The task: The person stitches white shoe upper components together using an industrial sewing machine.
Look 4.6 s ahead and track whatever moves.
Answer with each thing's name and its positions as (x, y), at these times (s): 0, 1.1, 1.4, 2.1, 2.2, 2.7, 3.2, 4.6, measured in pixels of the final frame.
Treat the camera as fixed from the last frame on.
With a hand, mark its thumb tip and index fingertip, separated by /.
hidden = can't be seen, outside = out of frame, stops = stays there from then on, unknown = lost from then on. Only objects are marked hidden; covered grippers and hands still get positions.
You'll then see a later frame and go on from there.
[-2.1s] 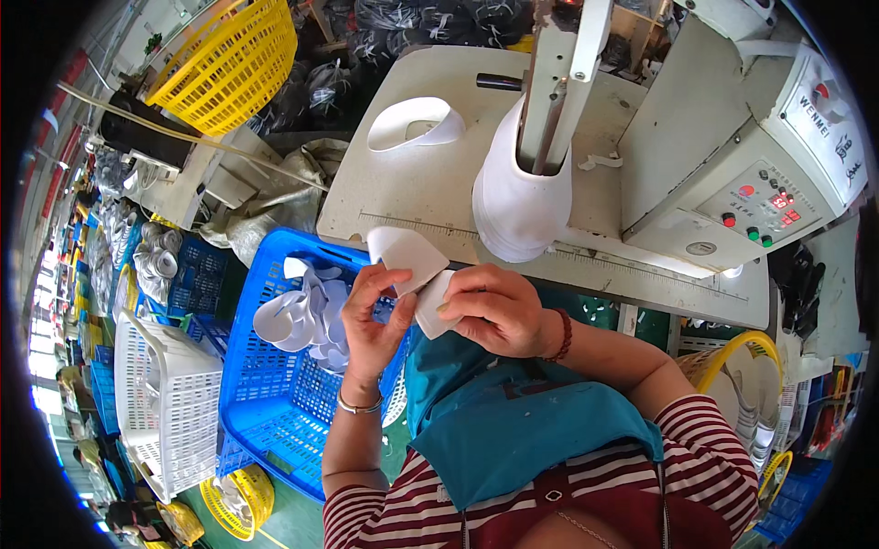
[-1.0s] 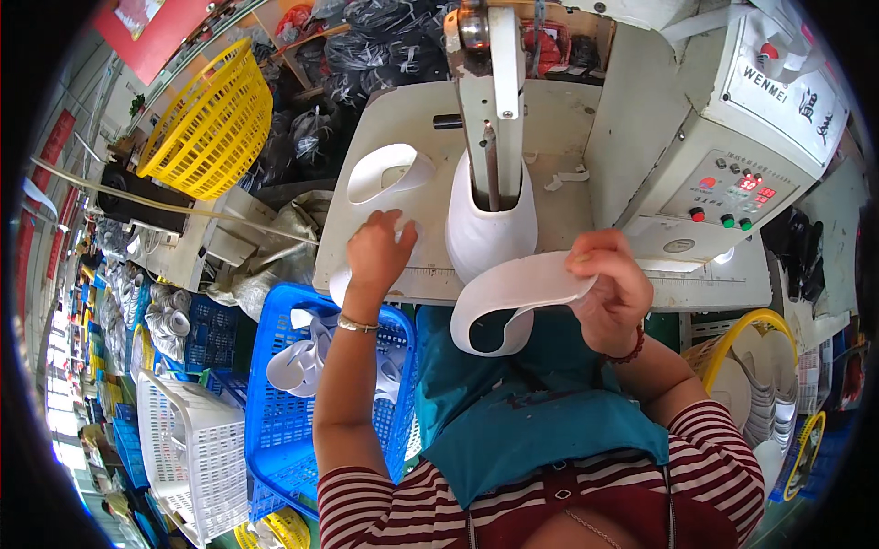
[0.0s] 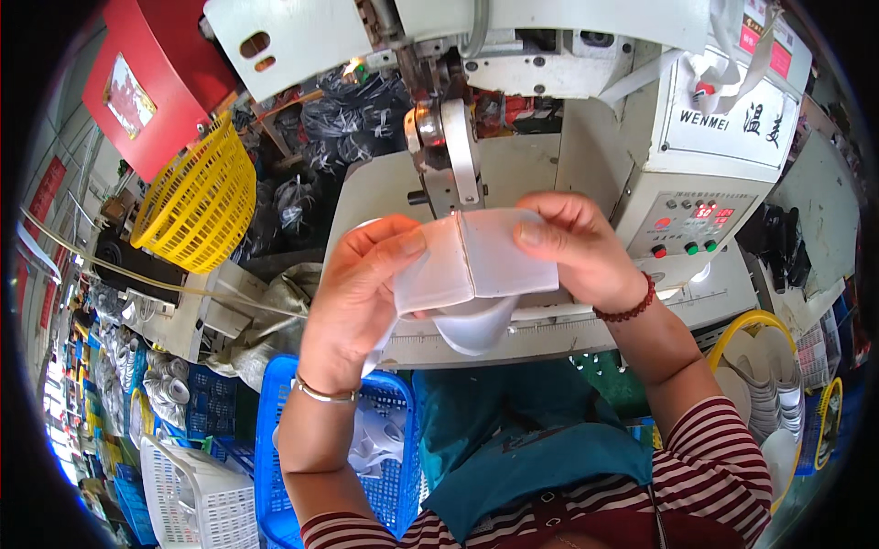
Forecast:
white shoe upper: (474, 272) (440, 172) (445, 172) (449, 183) (450, 188) (459, 223) (470, 296) hidden
white shoe upper: (379, 346) (379, 346) (379, 346) (379, 346) (379, 346) (379, 346) (379, 346) (460, 343)
left hand: (410, 245)/(428, 240) (383, 102)/(392, 116) (383, 100)/(399, 115) (388, 104)/(402, 116) (393, 106)/(407, 116) (397, 151)/(412, 152) (435, 236)/(439, 229) (412, 302)/(431, 312)
right hand: (522, 228)/(503, 232) (493, 99)/(482, 107) (494, 97)/(485, 107) (495, 102)/(490, 114) (497, 102)/(492, 115) (489, 126)/(477, 151) (493, 209)/(495, 227) (463, 297)/(440, 292)

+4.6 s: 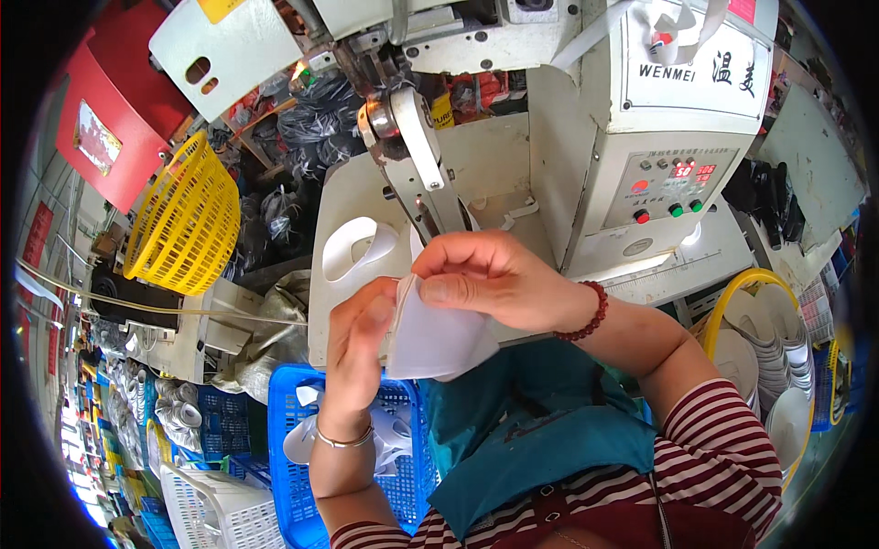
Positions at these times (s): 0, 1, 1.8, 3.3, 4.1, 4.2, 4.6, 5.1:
white shoe upper: (437, 334) (403, 164) (407, 162) (443, 241) (472, 250) (472, 250) (474, 265) (447, 280)
left hand: (386, 298)/(409, 306) (334, 116)/(355, 113) (340, 102)/(362, 108) (388, 201)/(396, 182) (419, 205)/(415, 193) (416, 203)/(411, 190) (422, 233)/(423, 225) (381, 430)/(374, 429)
right hand: (434, 288)/(412, 285) (440, 86)/(430, 98) (445, 86)/(429, 90) (464, 168)/(450, 175) (505, 146)/(500, 141) (505, 142)/(500, 134) (511, 162)/(507, 156) (518, 220)/(515, 202)

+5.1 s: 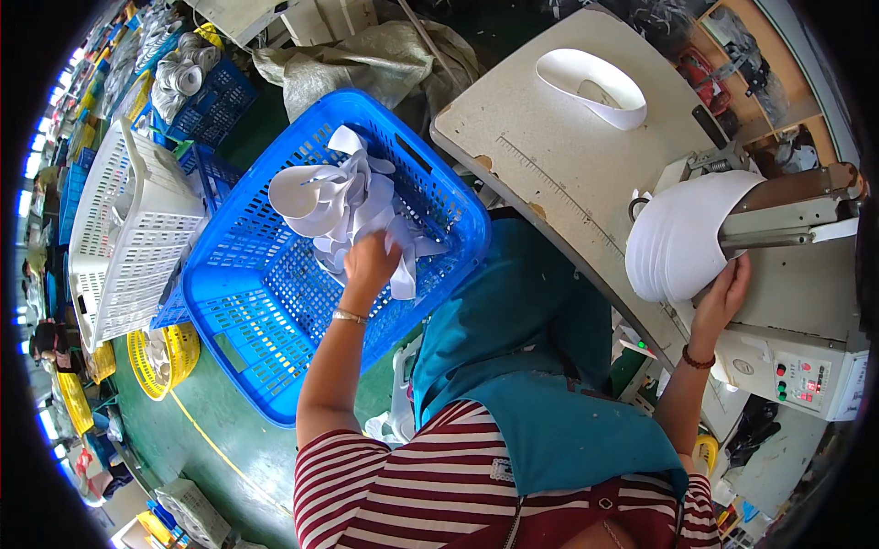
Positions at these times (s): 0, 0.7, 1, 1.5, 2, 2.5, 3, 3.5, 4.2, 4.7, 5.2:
white shoe upper: hidden (414, 227) (462, 247) (533, 240) (452, 165) (556, 260) (722, 323) (835, 297) (858, 238) (846, 222) (847, 230)
white shoe upper: hidden (454, 228) (542, 266) (555, 330) (597, 346) (709, 377) (757, 399) (804, 373) (815, 295) (812, 276) (816, 279)
left hand: (399, 246)/(388, 237) (392, 199)/(401, 205) (444, 193)/(455, 199) (553, 306)/(563, 269) (452, 134)/(472, 126) (588, 295)/(603, 261) (762, 345)/(740, 318) (841, 221)/(830, 226) unknown
right hand: (733, 259)/(737, 244) (670, 336)/(671, 324) (570, 315)/(591, 279) (577, 288)/(578, 264) (621, 349)/(629, 327) (729, 335)/(699, 324) (777, 356)/(743, 325) (830, 295)/(821, 283) (842, 222)/(842, 209) (836, 227)/(828, 200) (840, 246)/(835, 199)

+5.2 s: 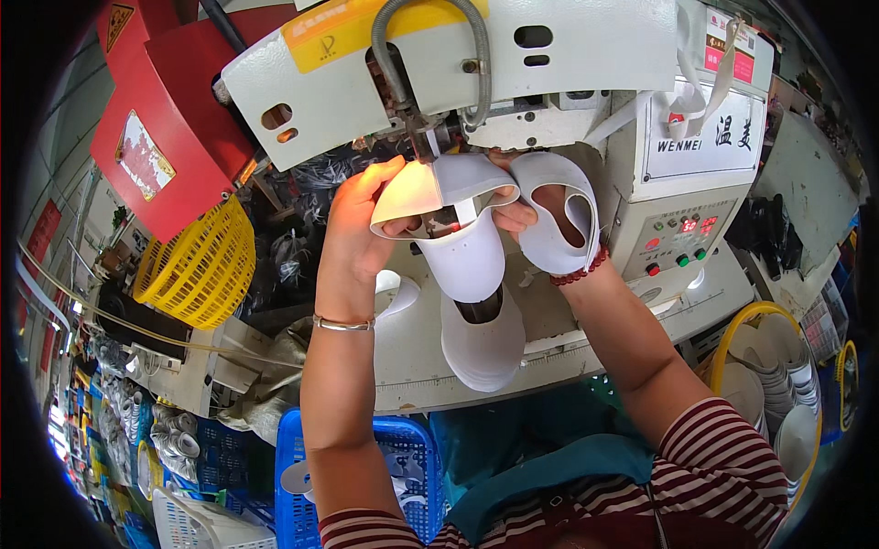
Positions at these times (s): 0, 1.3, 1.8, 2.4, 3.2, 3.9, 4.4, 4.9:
white shoe upper: (450, 222) (472, 299) (501, 325) stops
white shoe upper: (558, 213) (551, 264) (536, 322) (557, 351) (534, 350) (546, 381) (513, 383) (503, 389)
left hand: (389, 157)/(403, 172) (413, 229)/(433, 223) (435, 287)/(437, 274) (549, 374)/(536, 364) (514, 358)/(501, 331) (530, 393)/(498, 344) (503, 398)/(478, 365) (493, 410)/(462, 379)
right hand: (536, 163)/(490, 157) (500, 251)/(489, 237) (517, 262)/(517, 265) (520, 312)/(521, 269) (554, 352)/(547, 315) (572, 372)/(515, 312) (557, 381)/(510, 309) (548, 388)/(516, 336)

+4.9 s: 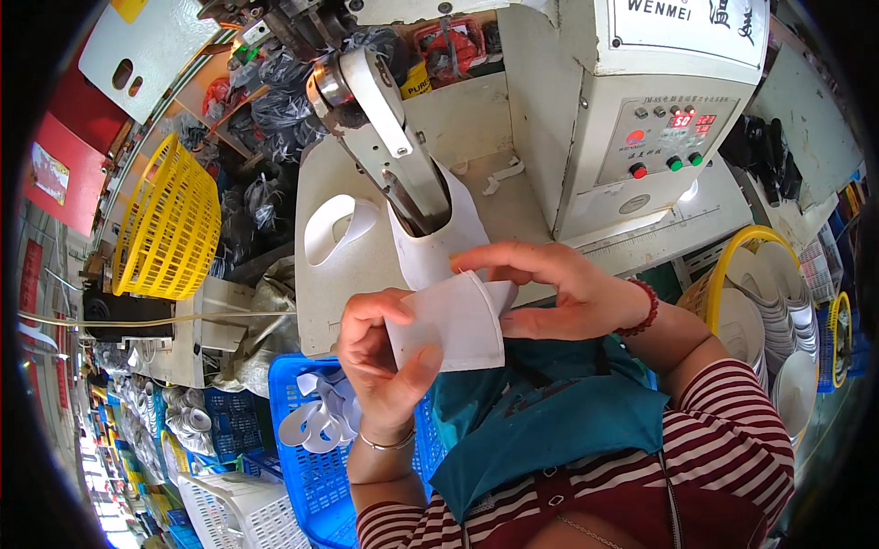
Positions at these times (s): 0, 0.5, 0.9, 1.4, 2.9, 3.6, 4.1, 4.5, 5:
white shoe upper: (453, 324) (472, 338) (470, 341) (469, 297) (354, 126) (364, 145) (389, 187) (426, 176) (455, 221)
left hand: (441, 353)/(400, 316) (411, 382)/(394, 371) (417, 370)/(409, 324) (407, 319)/(404, 232) (292, 84)/(320, 79) (301, 89)/(322, 86) (323, 127)/(348, 114) (374, 158)/(379, 145) (387, 213)/(381, 203)
right hand: (512, 319)/(465, 257) (514, 315)/(471, 251) (538, 315)/(471, 282) (490, 281)/(478, 270) (412, 40)/(409, 53) (411, 47)/(402, 57) (429, 90)/(415, 112) (463, 114)/(448, 121) (498, 116)/(497, 113)

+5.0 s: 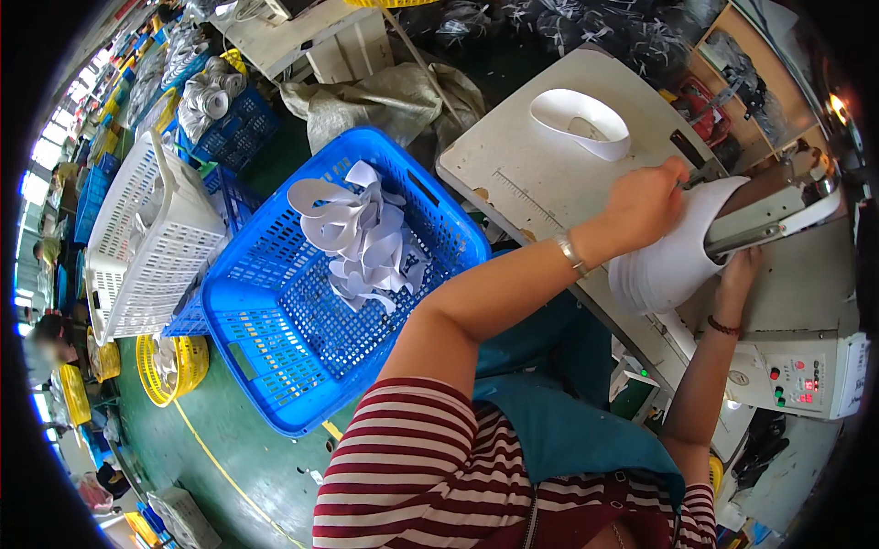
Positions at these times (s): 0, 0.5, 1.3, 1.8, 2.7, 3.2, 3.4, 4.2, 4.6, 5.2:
white shoe upper: hidden (319, 202) (393, 265) (462, 307) (797, 230) (786, 198) (782, 197) (777, 197) (763, 204) (723, 220)
left hand: (671, 189)/(676, 180) (345, 212)/(342, 197) (426, 300)/(429, 293) (447, 287)/(459, 275) (822, 182)/(811, 186) (812, 135)/(801, 146) (810, 128)/(800, 141) (796, 113)/(797, 132) (784, 111)/(786, 136) (750, 159)/(755, 156)
right hand: (744, 233)/(740, 226) (711, 328)/(721, 315) (433, 295)/(415, 261) (489, 337)/(470, 268) (828, 266)/(824, 255) (827, 221)/(824, 208) (824, 213)/(820, 211) (822, 210)/(815, 210) (814, 209)/(807, 212) (771, 219)/(757, 202)

